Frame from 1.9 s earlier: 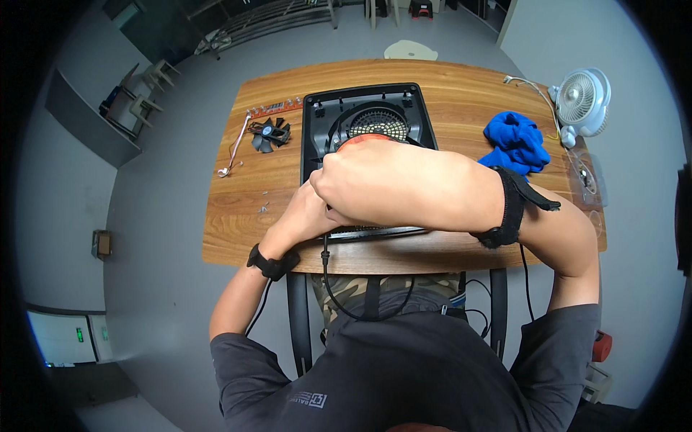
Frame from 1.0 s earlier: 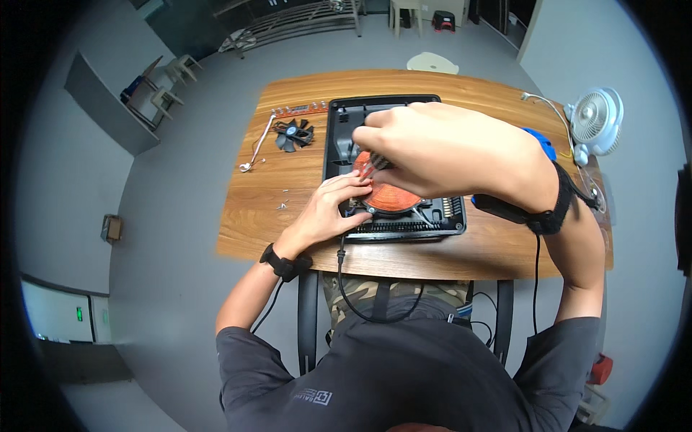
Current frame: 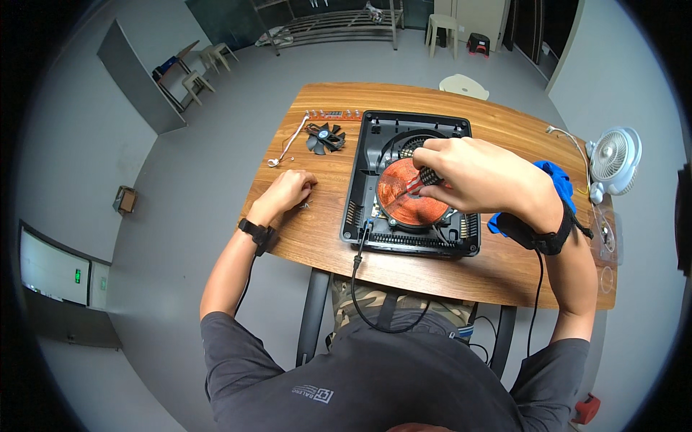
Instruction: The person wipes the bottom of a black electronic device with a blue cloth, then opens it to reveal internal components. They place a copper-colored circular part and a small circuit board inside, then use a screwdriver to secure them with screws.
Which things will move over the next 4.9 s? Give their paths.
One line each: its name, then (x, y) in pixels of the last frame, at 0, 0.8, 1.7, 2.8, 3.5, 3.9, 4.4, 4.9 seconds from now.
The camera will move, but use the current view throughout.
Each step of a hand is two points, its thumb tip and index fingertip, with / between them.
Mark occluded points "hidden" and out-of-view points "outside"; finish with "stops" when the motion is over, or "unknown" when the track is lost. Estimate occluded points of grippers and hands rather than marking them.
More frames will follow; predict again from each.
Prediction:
screwdriver with stars-and-stripes handle: (416, 184) (456, 159) (452, 152) (495, 145) (485, 155) (478, 151) (462, 149) (460, 144)
small metal screw: hidden (381, 168) (390, 156) (444, 146) (452, 161) (449, 163) hidden hidden
left hand: (308, 189)/(313, 180) (380, 160)/(378, 163) (383, 152)/(387, 151) (419, 229)/(435, 181) (417, 237)/(436, 188) stops
right hand: (429, 191)/(430, 167) (469, 170)/(468, 148) (467, 163)/(465, 140) (507, 158)/(510, 140) (501, 162)/(499, 145) (491, 155)/(490, 139) (462, 145)/(470, 132) (455, 130)/(467, 122)

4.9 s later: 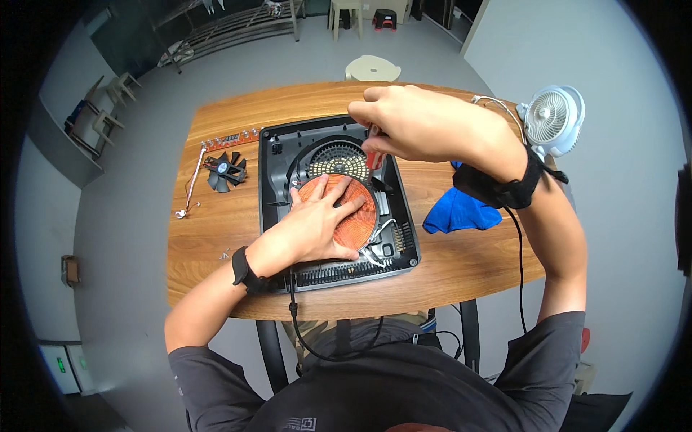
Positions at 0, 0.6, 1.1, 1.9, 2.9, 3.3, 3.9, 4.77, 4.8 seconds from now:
screwdriver with stars-and-stripes handle: (374, 156) (377, 158) (377, 160) (375, 163) (379, 168) (380, 170) (374, 166) stops

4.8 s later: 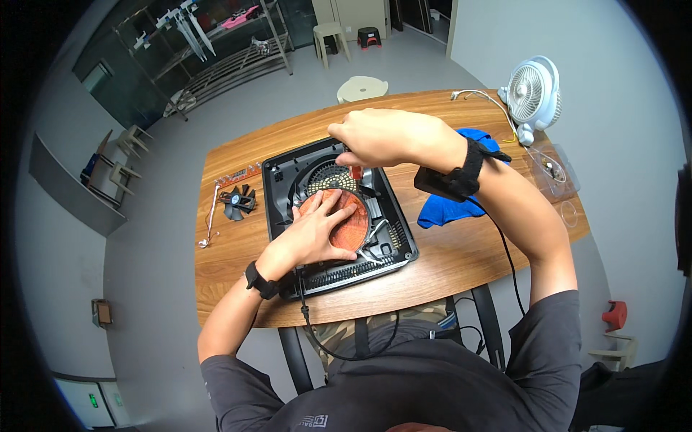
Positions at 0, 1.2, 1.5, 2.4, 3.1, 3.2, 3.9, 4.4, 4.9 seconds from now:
screwdriver with stars-and-stripes handle: (356, 172) (356, 148) (399, 150) (396, 175) (403, 204) (404, 202) (414, 185) (422, 186) (414, 178)
small black cooling fan: (237, 201) (237, 201) (237, 201) (237, 201) (237, 201) (237, 201) (241, 200) (227, 192) (197, 188)
left hand: (354, 263)/(354, 209) (350, 248)/(345, 186) (352, 247)/(348, 186) (248, 225)/(243, 212) (225, 231)/(223, 225) (225, 224)/(222, 214) (229, 198)/(237, 188) (218, 199)/(222, 181) (198, 194)/(194, 179)
right hand: (347, 164)/(349, 141) (364, 129)/(371, 116) (407, 134)/(414, 118) (440, 153)/(446, 140) (441, 191)/(448, 182) (441, 192)/(448, 181) (439, 197)/(445, 186) (436, 198)/(442, 182) (427, 180)/(439, 170)

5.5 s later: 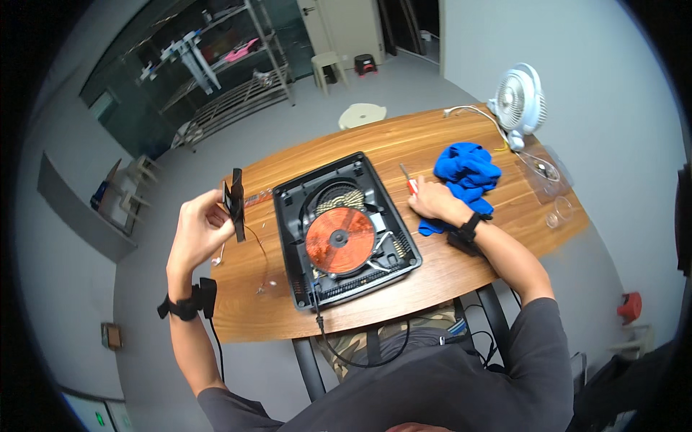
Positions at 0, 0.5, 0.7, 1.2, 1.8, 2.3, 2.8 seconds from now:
screwdriver with stars-and-stripes handle: (413, 187) (427, 195) (427, 195) (427, 195) hidden hidden hidden
small black cooling fan: (235, 203) (319, 182) (348, 176) (419, 160) (436, 153) (428, 153) (420, 168)
blue cloth: (465, 175) (465, 194) (464, 191) (489, 177) (459, 200) (455, 199) (457, 189)
left hand: (231, 217)/(228, 208) (310, 209)/(321, 196) (338, 199)/(350, 191) (414, 177)/(407, 171) (433, 170)/(422, 157) (425, 175)/(411, 156) (412, 190)/(398, 176)
right hand: (411, 196)/(422, 185) (453, 162)/(464, 147) (464, 151)/(469, 149) (469, 115)/(462, 117) (454, 137)/(445, 125) (447, 144)/(439, 136) (467, 126)/(454, 121)

